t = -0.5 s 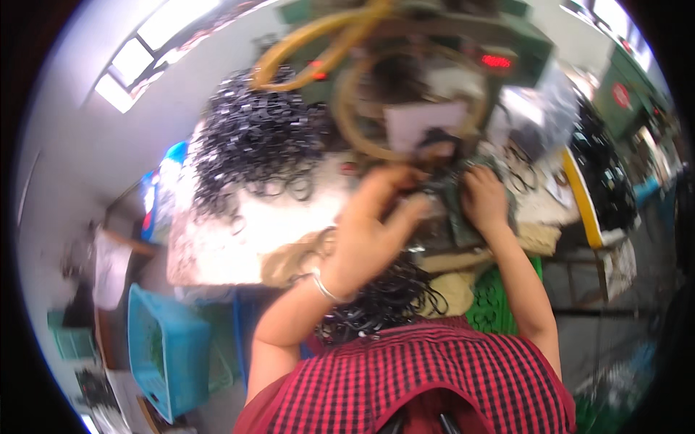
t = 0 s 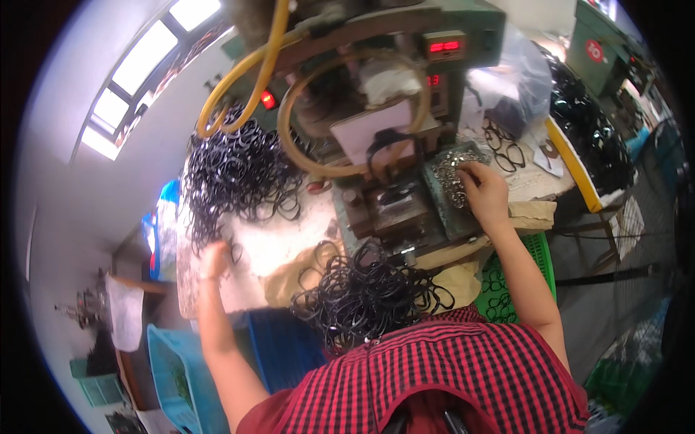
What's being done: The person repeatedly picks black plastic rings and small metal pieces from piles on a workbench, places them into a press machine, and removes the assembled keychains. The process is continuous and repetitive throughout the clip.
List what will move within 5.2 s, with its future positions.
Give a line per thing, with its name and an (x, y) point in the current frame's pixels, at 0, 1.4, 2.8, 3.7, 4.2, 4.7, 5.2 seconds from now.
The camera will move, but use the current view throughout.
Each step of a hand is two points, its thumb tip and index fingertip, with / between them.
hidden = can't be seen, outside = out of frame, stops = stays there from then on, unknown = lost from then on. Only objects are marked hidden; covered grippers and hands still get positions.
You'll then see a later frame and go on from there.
black plastic eyeglass frame: (220, 247) (289, 226) (396, 171) (403, 165) (403, 165) (395, 164) hidden
black plastic eyeglass frame: hidden hidden (230, 245) (230, 245) (244, 244) (289, 228) (266, 189)
left hand: (221, 255)/(226, 249) (272, 238)/(266, 229) (388, 195)/(375, 192) (289, 325)/(282, 304) (237, 237)/(238, 245) (280, 217)/(280, 214) (286, 214)/(267, 197)
right hand: (465, 175)/(466, 169) (466, 181)/(468, 178) (469, 186)/(471, 180) (480, 180)/(481, 175) (490, 197)/(490, 192) (416, 189)/(414, 176) (402, 202)/(406, 170)

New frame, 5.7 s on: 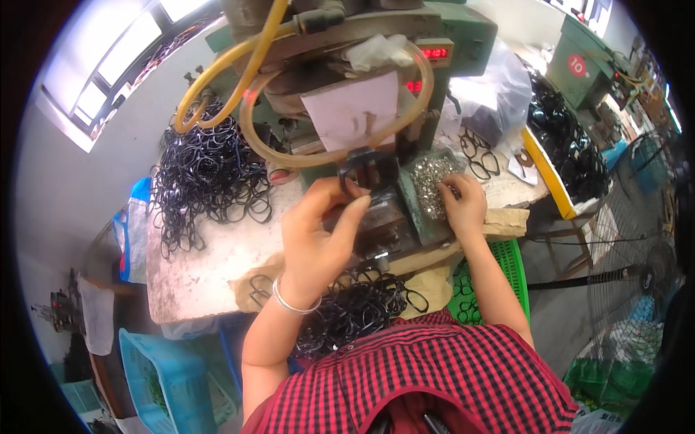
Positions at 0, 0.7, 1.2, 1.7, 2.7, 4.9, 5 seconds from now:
black plastic eyeglass frame: (367, 174) (384, 168) (384, 168) (370, 169) hidden hidden hidden
black plastic eyeglass frame: hidden hidden (262, 234) (260, 224) (379, 165) hidden hidden
left hand: (362, 204)/(351, 193) (208, 199)/(204, 198) (260, 225)/(250, 219) (248, 217)/(244, 211) (361, 203)/(348, 190) (383, 386)/(393, 348) (380, 390)/(391, 358)
right hand: (442, 187)/(447, 184) (439, 192)/(440, 186) (472, 214)/(471, 206) (387, 193)/(390, 172) (439, 190)/(442, 186) (433, 222)/(431, 198) (431, 240)/(428, 218)

